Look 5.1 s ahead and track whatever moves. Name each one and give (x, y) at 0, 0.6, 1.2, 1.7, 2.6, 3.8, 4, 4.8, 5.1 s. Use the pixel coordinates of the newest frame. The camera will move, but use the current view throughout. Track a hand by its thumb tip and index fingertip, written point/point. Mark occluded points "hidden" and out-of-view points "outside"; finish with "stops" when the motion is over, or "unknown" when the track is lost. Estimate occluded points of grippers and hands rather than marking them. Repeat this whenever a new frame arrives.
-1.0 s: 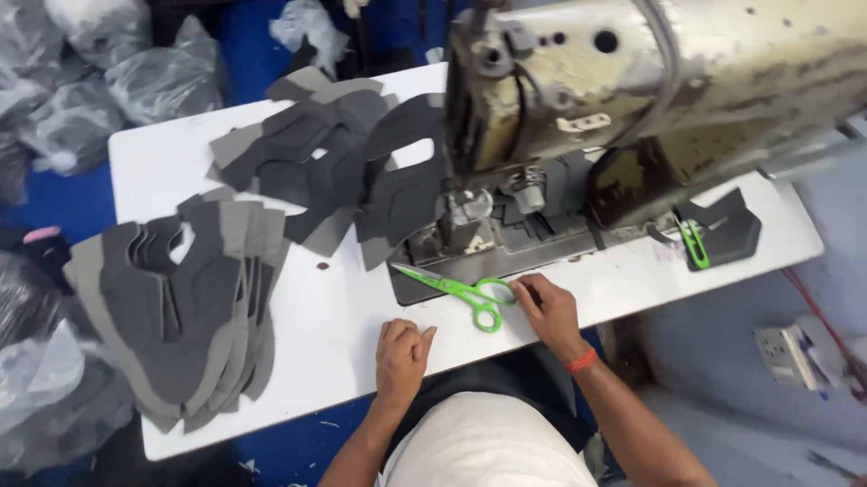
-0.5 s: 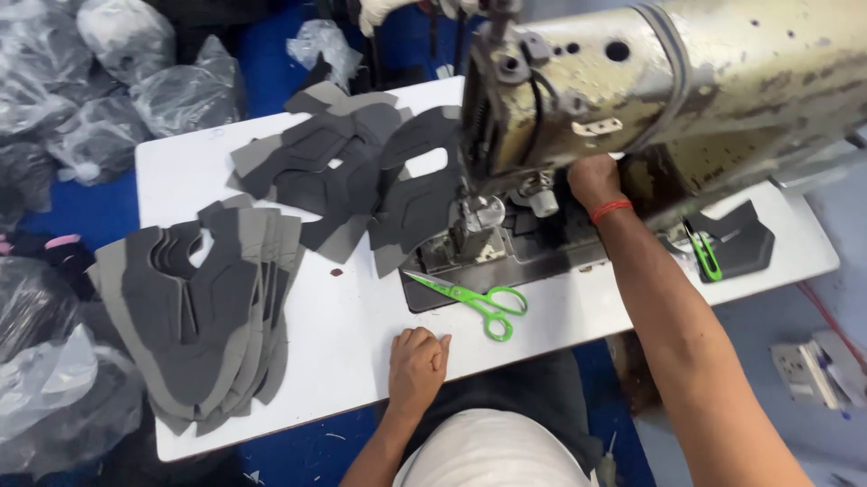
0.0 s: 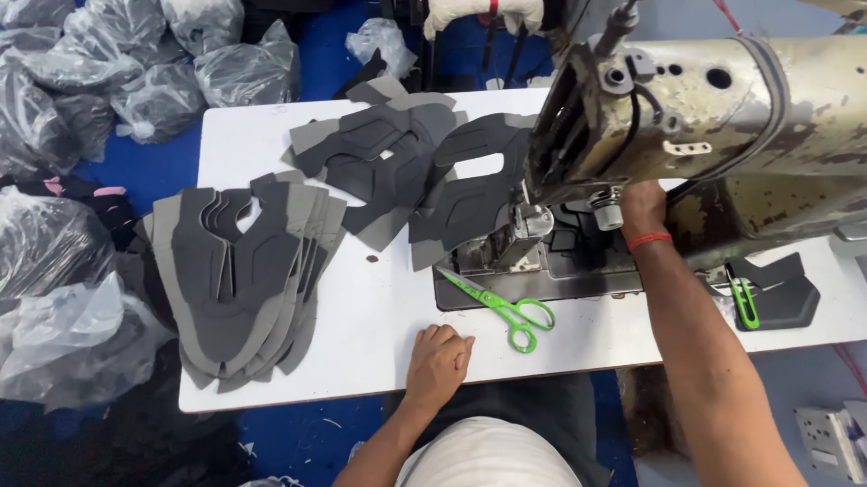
black and grey shoe upper: (224, 284) (224, 284) (222, 279) (302, 329) (513, 336) (508, 321) (505, 323) (483, 331) (486, 332)
small black overlay panel: hidden (643, 264) (506, 343) (402, 421) (638, 326) (496, 320) (490, 323) (454, 322) (457, 325)
left hand: (474, 344)/(453, 363) (355, 311)/(349, 308) (202, 281)/(144, 283) (254, 384)/(246, 359) (488, 353)/(486, 330) (494, 356)/(489, 334) (489, 357)/(483, 342) (461, 351)/(452, 334) (463, 353)/(454, 331)
right hand: (628, 187)/(627, 178) (688, 265)/(695, 253) (543, 360)/(541, 348) (437, 443)/(418, 415) (650, 349)/(648, 334) (502, 382)/(503, 350) (512, 376)/(511, 347) (501, 370)/(495, 331) (501, 370)/(499, 332)

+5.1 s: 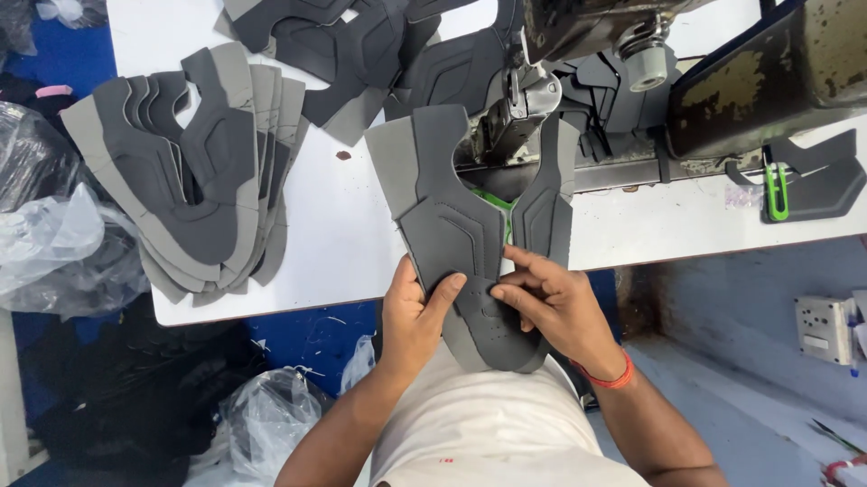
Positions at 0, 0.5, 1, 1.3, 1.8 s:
black and grey shoe upper: (485, 252) (487, 248) (485, 252) (497, 250) (526, 227)
left hand: (458, 277)/(448, 251) (452, 277)/(450, 254) (479, 298)/(477, 286) (484, 291)/(483, 282) (501, 278)/(496, 266)
right hand: (503, 292)/(501, 249) (503, 291)/(506, 253) (506, 301)/(510, 260) (597, 269)/(625, 228) (572, 278)/(596, 233)

